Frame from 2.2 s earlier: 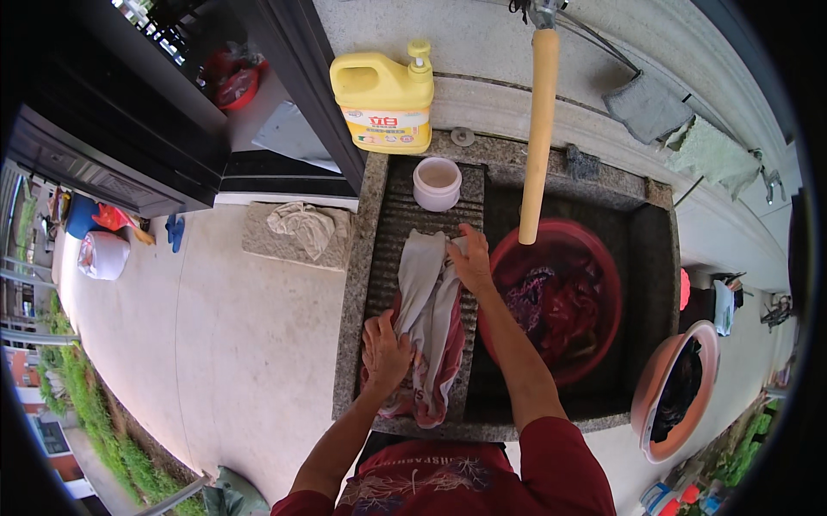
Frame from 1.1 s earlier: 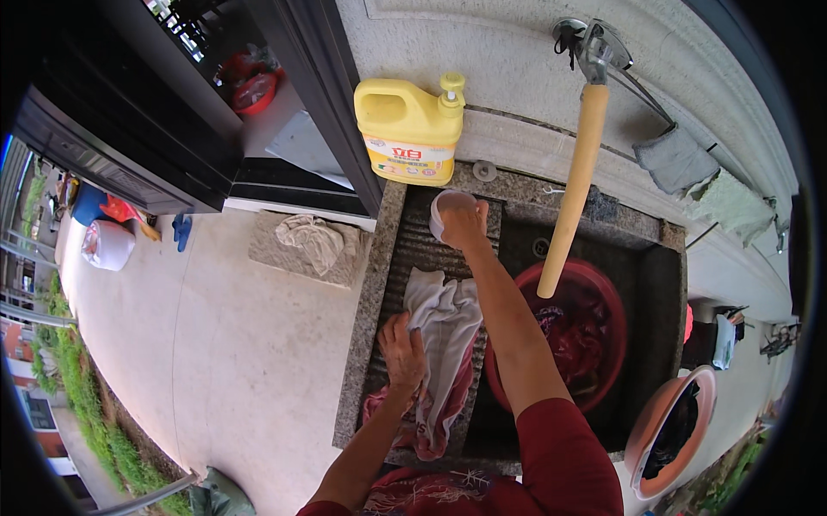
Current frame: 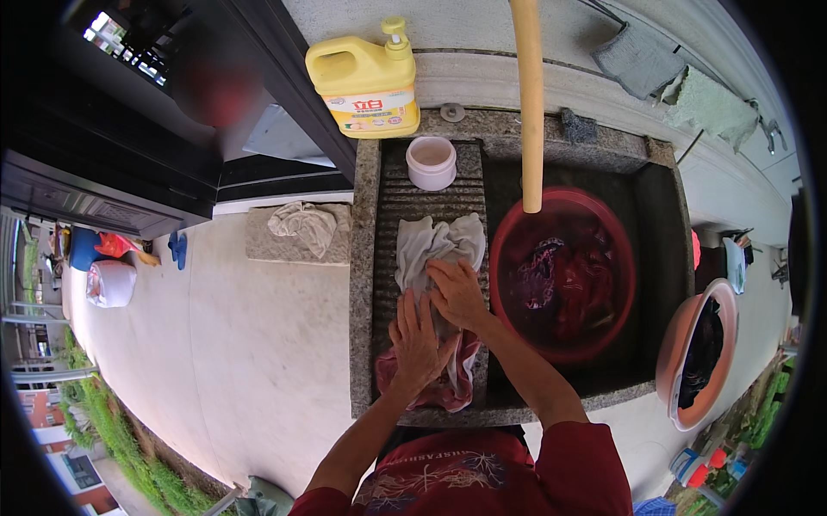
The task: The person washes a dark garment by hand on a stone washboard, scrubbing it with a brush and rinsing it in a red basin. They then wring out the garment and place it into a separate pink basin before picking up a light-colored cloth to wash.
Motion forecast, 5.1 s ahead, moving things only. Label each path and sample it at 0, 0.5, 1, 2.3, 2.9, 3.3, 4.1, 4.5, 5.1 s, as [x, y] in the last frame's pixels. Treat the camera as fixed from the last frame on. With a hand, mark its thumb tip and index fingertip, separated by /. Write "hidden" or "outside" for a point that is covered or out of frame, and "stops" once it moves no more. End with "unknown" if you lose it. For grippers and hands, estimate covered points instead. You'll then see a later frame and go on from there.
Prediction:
left hand: [451, 331]/[427, 298] [462, 371]/[447, 331] [465, 374]/[449, 335] [455, 390]/[449, 373] [448, 379]/[453, 362] [444, 378]/[451, 359] [445, 378]/[453, 362] [428, 364]/[431, 357] [432, 370]/[425, 360]
right hand: [436, 293]/[433, 275] [407, 240]/[422, 210] [432, 262]/[446, 229] [429, 195]/[436, 187] [402, 316]/[397, 287] [408, 333]/[409, 294] [443, 295]/[446, 258] [483, 237]/[498, 226] [413, 268]/[429, 237]

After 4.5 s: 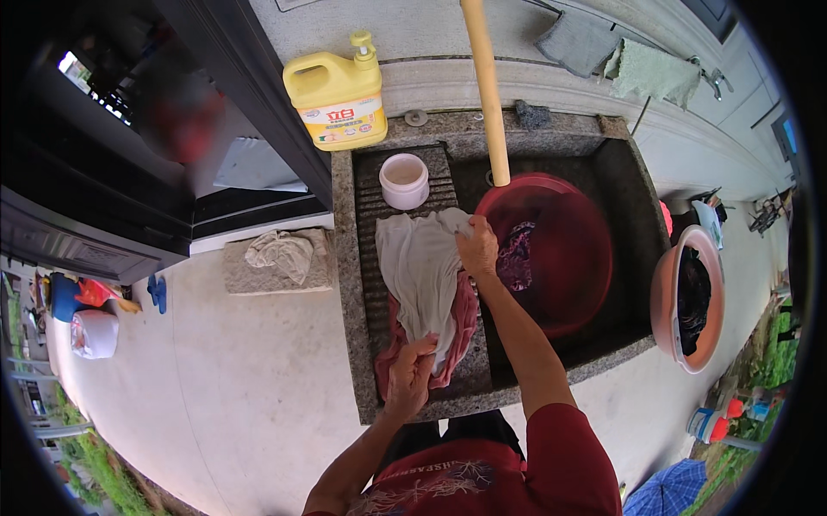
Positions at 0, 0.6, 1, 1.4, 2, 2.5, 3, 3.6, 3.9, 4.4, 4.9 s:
white and red garment: [425, 294] [416, 310] [414, 305] [420, 299] [419, 301] [423, 297] [426, 300] stops
wooden scrub brush: [584, 291] [584, 291] [584, 291] [584, 291] [584, 291] [571, 283] [561, 283] [456, 219] [425, 271] [425, 214] [398, 287]
left hand: [427, 355]/[429, 349] [432, 362]/[423, 356] [445, 376]/[434, 355] [439, 384]/[433, 369] [450, 382]/[445, 364] [430, 342]/[428, 329] [458, 361]/[451, 337] [468, 399]/[465, 375] [469, 403]/[462, 378] [473, 406]/[465, 374] [477, 408]/[466, 379]
right hand: [458, 232]/[471, 219] [397, 269]/[407, 238] [431, 282]/[434, 261] [461, 229]/[468, 215] [476, 243]/[479, 232] [563, 300]/[563, 284] [555, 298]/[546, 262] [444, 236]/[444, 213] [427, 286]/[417, 264] [421, 233]/[417, 209] [409, 295]/[392, 275]

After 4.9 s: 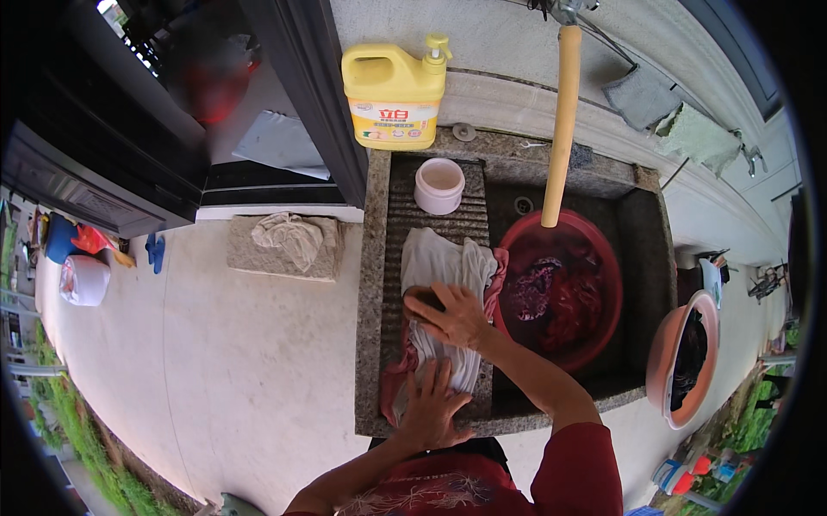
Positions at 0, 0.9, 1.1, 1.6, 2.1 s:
wooden scrub brush: [425, 303] [437, 343] [488, 233] [481, 219] [441, 235]
left hand: [473, 431]/[467, 401] [467, 430]/[463, 397] [472, 433]/[469, 396] [459, 395]/[454, 361] [460, 394]/[457, 361]
right hand: [427, 310]/[416, 288] [439, 338]/[429, 317] [467, 251]/[469, 228] [460, 245]/[459, 222] [434, 256]/[430, 230]

